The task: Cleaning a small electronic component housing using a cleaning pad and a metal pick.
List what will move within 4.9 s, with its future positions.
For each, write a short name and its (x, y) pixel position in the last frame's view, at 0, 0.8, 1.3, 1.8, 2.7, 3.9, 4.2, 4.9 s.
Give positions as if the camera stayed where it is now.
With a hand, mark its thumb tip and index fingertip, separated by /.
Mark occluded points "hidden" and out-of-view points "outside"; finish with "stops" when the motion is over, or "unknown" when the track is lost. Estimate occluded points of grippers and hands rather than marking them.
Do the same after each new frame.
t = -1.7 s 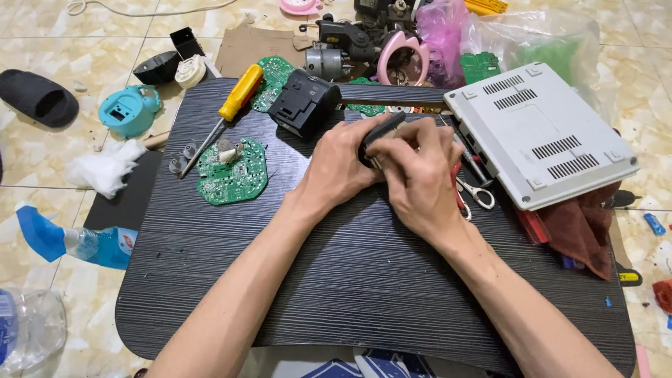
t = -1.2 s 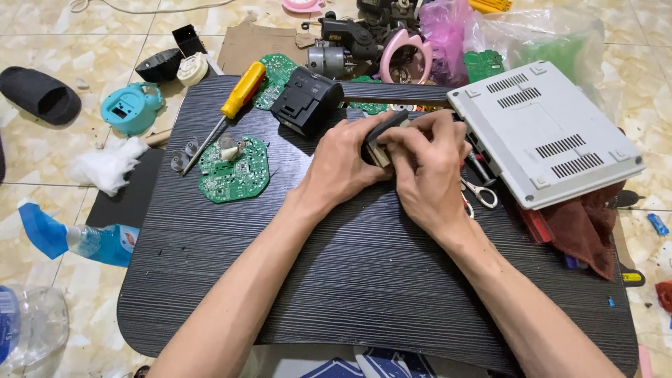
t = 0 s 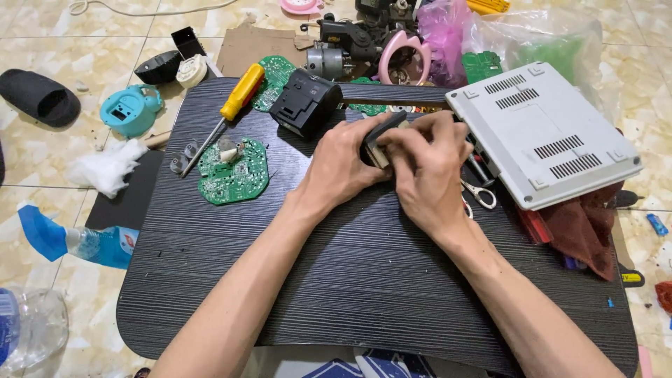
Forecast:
left hand: (396, 173)/(391, 118) (398, 173)/(391, 117) (398, 171)/(391, 116) (397, 174)/(389, 116) (396, 174)/(389, 117) (396, 170)/(389, 115) (401, 170)/(389, 114) (388, 160)/(391, 116)
right hand: (390, 137)/(382, 140) (393, 139)/(385, 142) (384, 144)/(377, 145) (392, 138)/(384, 138) (390, 140)/(382, 141) (386, 142)/(380, 146) (388, 142)/(380, 141) (371, 156)/(378, 142)

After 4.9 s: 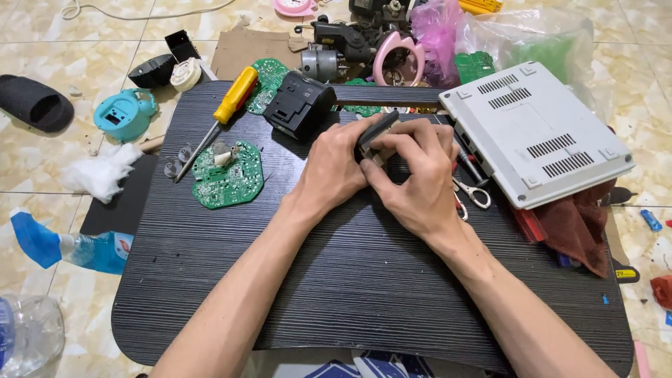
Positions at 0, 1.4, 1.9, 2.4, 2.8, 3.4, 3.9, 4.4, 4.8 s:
left hand: (384, 162)/(386, 118) (396, 171)/(385, 116) (395, 172)/(384, 117) (378, 172)/(383, 124) stops
right hand: (366, 158)/(373, 144) (386, 140)/(376, 136) (381, 144)/(373, 141) (382, 148)/(373, 147) (375, 144)/(369, 142) (379, 141)/(375, 140) (370, 146)/(367, 147) (367, 149)/(362, 150) (365, 152)/(360, 154)

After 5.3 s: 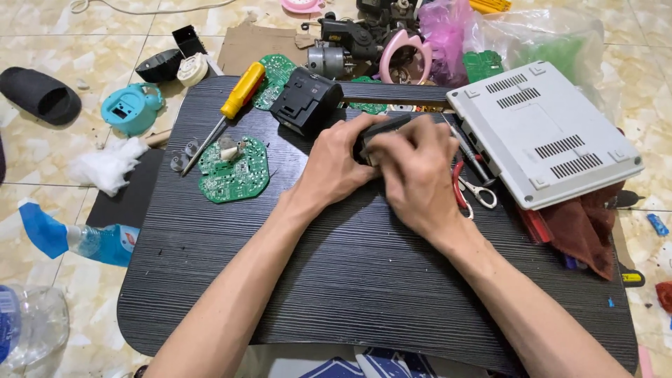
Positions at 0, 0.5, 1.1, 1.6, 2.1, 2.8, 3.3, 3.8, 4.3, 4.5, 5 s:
right hand: (378, 144)/(371, 145) (387, 137)/(384, 136) (376, 144)/(370, 144) (388, 137)/(382, 137) (376, 144)/(371, 143) (369, 145)/(364, 146) (371, 141)/(366, 139) (386, 133)/(379, 136) (386, 136)/(381, 133) (382, 139)/(377, 140) (391, 139)/(385, 136)

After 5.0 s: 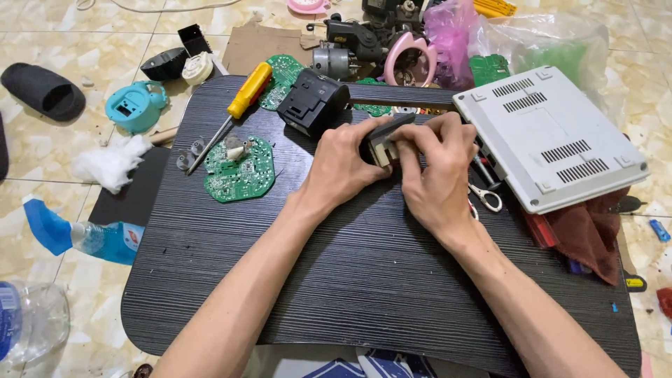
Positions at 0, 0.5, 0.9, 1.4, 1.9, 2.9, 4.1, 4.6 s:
black and beige component housing: (386, 140) (389, 139) (378, 126) (373, 124) (370, 123) (352, 124) (361, 161) (361, 161)
left hand: (394, 170)/(390, 121) (398, 167)/(390, 119) (389, 152)/(370, 112) (389, 146)/(363, 101) (376, 151)/(354, 95) (350, 156)/(341, 111) (237, 146)/(228, 141) (284, 149)/(283, 139)
right hand: (399, 139)/(393, 136) (424, 132)/(413, 130) (439, 132)/(423, 127) (412, 147)/(403, 130) (381, 151)/(385, 135) (344, 265)/(332, 220) (276, 200)/(269, 189) (286, 183)/(285, 165)

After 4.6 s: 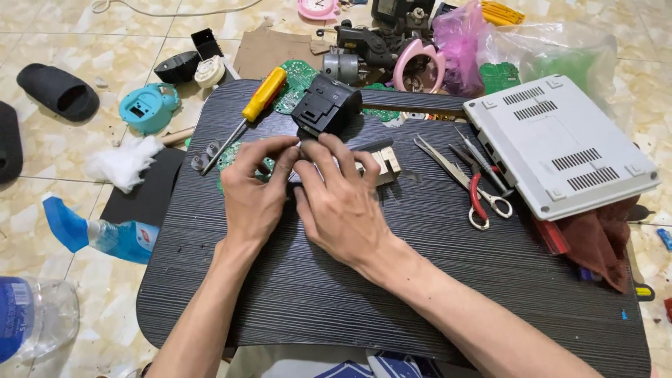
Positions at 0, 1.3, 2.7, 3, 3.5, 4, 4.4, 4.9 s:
black and beige component housing: (378, 164) (395, 149) (400, 143) (389, 131) (389, 144) (393, 159) stops
metal tweezers (pick): (441, 160) (441, 160) (441, 160) (441, 160) (441, 160) (440, 153) (439, 147) (464, 162)
small gray cleaning pad: hidden hidden (385, 172) (400, 159) (422, 141) (417, 135) (431, 152) (447, 173)
left hand: (297, 151)/(296, 141) (385, 183)/(387, 132) (386, 171)/(383, 129) (402, 156)/(369, 133) (411, 167)/(366, 142) (413, 189)/(370, 143) (409, 198)/(383, 118) (412, 191)/(384, 121)
right hand: (298, 184)/(297, 167) (406, 150)/(398, 145) (398, 178)/(382, 178) (434, 171)/(427, 167) (427, 152)/(437, 146) (427, 145)/(430, 137) (430, 150)/(420, 140) (468, 177)/(456, 146)

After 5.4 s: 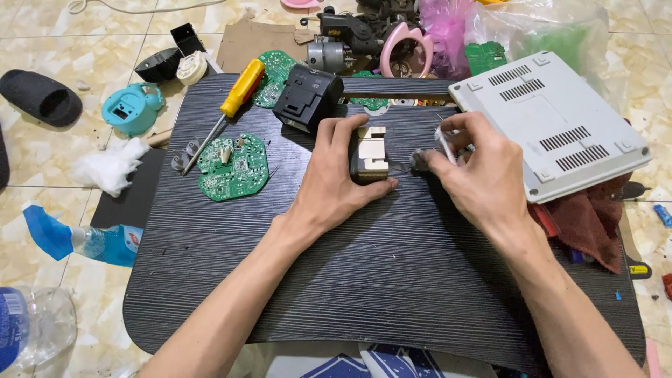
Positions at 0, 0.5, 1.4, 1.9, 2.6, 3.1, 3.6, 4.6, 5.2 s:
metal tweezers (pick): (446, 147) (431, 154) (415, 187) (455, 135) (446, 151) (445, 153) (444, 152) (446, 147) (448, 147)
small gray cleaning pad: (418, 161) (409, 173) hidden hidden hidden hidden hidden hidden hidden
left hand: (395, 185)/(366, 115) (392, 187)/(366, 118) (379, 177)/(356, 104) (387, 165)/(348, 108) (394, 182)/(357, 111) (388, 186)/(363, 141) (398, 186)/(366, 146) stops
right hand: (433, 153)/(443, 124) (422, 155)/(423, 136) (409, 147)/(411, 127) (416, 169)/(405, 120) (401, 147)/(400, 131) (396, 146)/(406, 140) (398, 145)/(407, 141) (394, 148)/(404, 146) (398, 145)/(408, 141)

